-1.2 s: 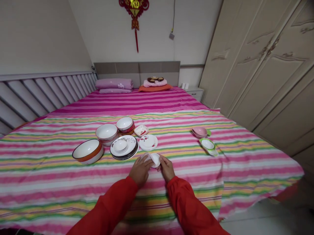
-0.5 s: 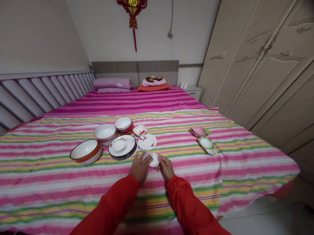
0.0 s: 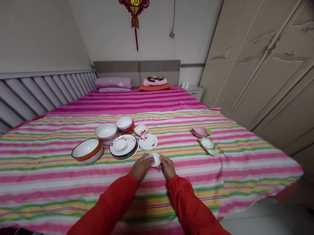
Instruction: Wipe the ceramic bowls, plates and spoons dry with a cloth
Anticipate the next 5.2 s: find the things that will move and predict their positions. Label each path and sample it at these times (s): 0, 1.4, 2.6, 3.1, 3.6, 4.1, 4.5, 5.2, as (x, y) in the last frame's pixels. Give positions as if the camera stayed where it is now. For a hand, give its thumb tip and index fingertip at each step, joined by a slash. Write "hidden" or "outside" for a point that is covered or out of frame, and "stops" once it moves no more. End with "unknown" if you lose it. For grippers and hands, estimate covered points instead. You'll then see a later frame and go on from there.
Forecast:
pale pink cloth: (150, 159) (146, 164) (154, 170) (151, 167) (152, 167) (145, 167) stops
small white ceramic dish: (156, 160) (161, 156) (155, 155) (157, 159) (157, 161) (162, 155) (197, 142) (203, 143)
left hand: (149, 166)/(157, 164) (159, 162)/(163, 152) (156, 158)/(155, 159) (155, 162)/(154, 160) (153, 164)/(156, 162) (141, 166)/(144, 161) stops
right hand: (160, 156)/(156, 155) (160, 159)/(160, 156) (157, 159)/(161, 160) (159, 157)/(158, 156) (159, 158)/(157, 157) (163, 156)/(164, 153) (198, 144)/(201, 143) unknown

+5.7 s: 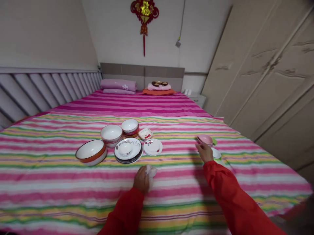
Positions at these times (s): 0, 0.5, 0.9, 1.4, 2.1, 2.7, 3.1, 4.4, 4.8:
pale pink cloth: (151, 175) (150, 182) (149, 188) (151, 176) (156, 168) (161, 168) (155, 168) (156, 164) (160, 168)
small white ceramic dish: (126, 148) (126, 148) (125, 149) (155, 155) (156, 161) stops
left hand: (145, 173)/(150, 169) (147, 174)/(151, 168) (148, 174)/(151, 166) (147, 172)/(151, 169) (155, 168)/(158, 164) (159, 173)/(163, 164) (151, 170)/(157, 166) (158, 172)/(160, 163) (161, 176)/(165, 166)
right hand: (195, 144)/(197, 149) (129, 146)/(136, 149) (131, 145)/(132, 146) (158, 152)/(160, 156) (160, 160)/(159, 158) (161, 160)/(160, 158) (161, 160)/(157, 159) (162, 159)/(157, 159) (163, 158)/(160, 161)

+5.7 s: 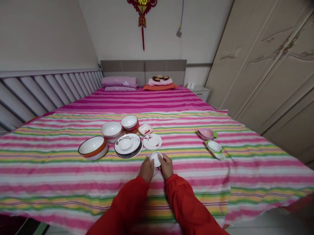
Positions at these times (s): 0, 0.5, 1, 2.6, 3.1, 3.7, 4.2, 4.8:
pale pink cloth: (155, 170) (154, 168) (152, 161) (153, 167) (154, 168) (150, 166) (147, 169) (148, 169)
small white ceramic dish: (156, 159) (155, 157) (155, 157) (154, 158) (156, 159) (157, 157) (164, 153) (217, 143)
left hand: (152, 158)/(154, 159) (151, 158)/(153, 159) (150, 159)/(152, 158) (150, 160)/(152, 156) (152, 161)/(154, 158) (152, 161)/(151, 157) (145, 165)/(147, 161) (144, 164)/(147, 161)
right hand: (158, 155)/(156, 155) (157, 155)/(155, 157) (157, 157)/(156, 157) (157, 158)/(158, 157) (157, 157)/(159, 156) (157, 156)/(161, 158) (166, 153)/(168, 156) (218, 146)/(223, 145)

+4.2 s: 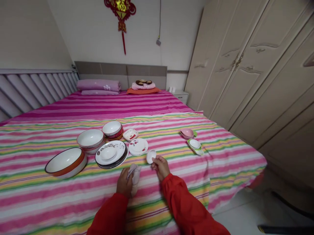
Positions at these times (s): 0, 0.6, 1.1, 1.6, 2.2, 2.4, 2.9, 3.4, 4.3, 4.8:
pale pink cloth: (134, 177) (135, 177) (135, 177) (136, 178) (134, 188) (135, 189) (135, 180) (130, 179) (137, 167) (142, 162)
small white ceramic dish: (151, 157) (197, 141) (195, 143) stops
small white ceramic dish: (108, 153) (108, 153) (108, 153) (108, 153) (108, 153) (108, 155) (128, 144) (140, 161) (141, 163) (143, 162)
left hand: (131, 173)/(134, 168) (131, 172)/(133, 169) (131, 173)/(133, 168) (131, 174)/(134, 171) (131, 177)/(134, 169) (131, 177)/(134, 167) (131, 176)/(134, 173) (122, 170)/(126, 170) (139, 174)/(142, 167) (145, 171)/(149, 169)
right hand: (153, 157)/(155, 159) (198, 144)/(201, 143) (198, 140)/(200, 140) (179, 136)/(181, 142) (111, 153)/(115, 151) (114, 152)/(114, 152) (130, 144)/(130, 146) (143, 160)/(144, 162) (143, 161)/(141, 160) (144, 160)/(143, 159)

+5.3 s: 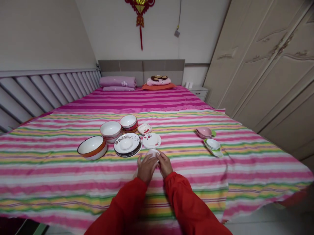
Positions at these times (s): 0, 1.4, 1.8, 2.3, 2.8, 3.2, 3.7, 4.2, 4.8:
pale pink cloth: (151, 156) (149, 157) (144, 164) (147, 167) (150, 167) stops
small white ceramic dish: (155, 155) (153, 157) (153, 156) (150, 159) (152, 157) (151, 157) (152, 161) (150, 159) (154, 157)
left hand: (155, 163)/(159, 159) (152, 164)/(154, 157) (144, 153)/(146, 150) (145, 157)/(150, 150) (148, 157)/(151, 151) (149, 160)/(150, 151) (147, 164)/(151, 153) (148, 159)/(147, 152) (152, 162)/(151, 152)
right hand: (157, 154)/(155, 149) (156, 154)/(153, 153) (154, 156)/(154, 152) (151, 158)/(151, 159) (153, 157)/(154, 158) (154, 158)/(155, 160) (153, 160)/(154, 159) (153, 159)/(154, 157) (154, 157)/(154, 159)

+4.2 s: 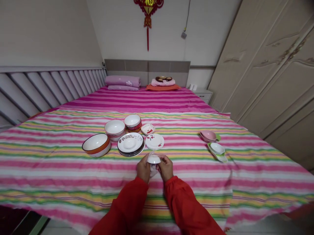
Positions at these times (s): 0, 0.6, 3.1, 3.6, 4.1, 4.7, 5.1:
pale pink cloth: (153, 170) (154, 170) (149, 168) (149, 168) (146, 179) (149, 169) (146, 172)
small white ceramic dish: (154, 159) (158, 158) hidden (217, 148) stops
small white ceramic dish: (129, 143) (129, 143) (129, 143) (129, 143) (129, 144) (150, 142) (156, 156)
left hand: (152, 160)/(151, 152) (156, 163)/(154, 153) (144, 166)/(149, 163) (143, 168)/(148, 165) (144, 168)/(149, 163) (145, 166)/(148, 165) (141, 161)/(145, 162)

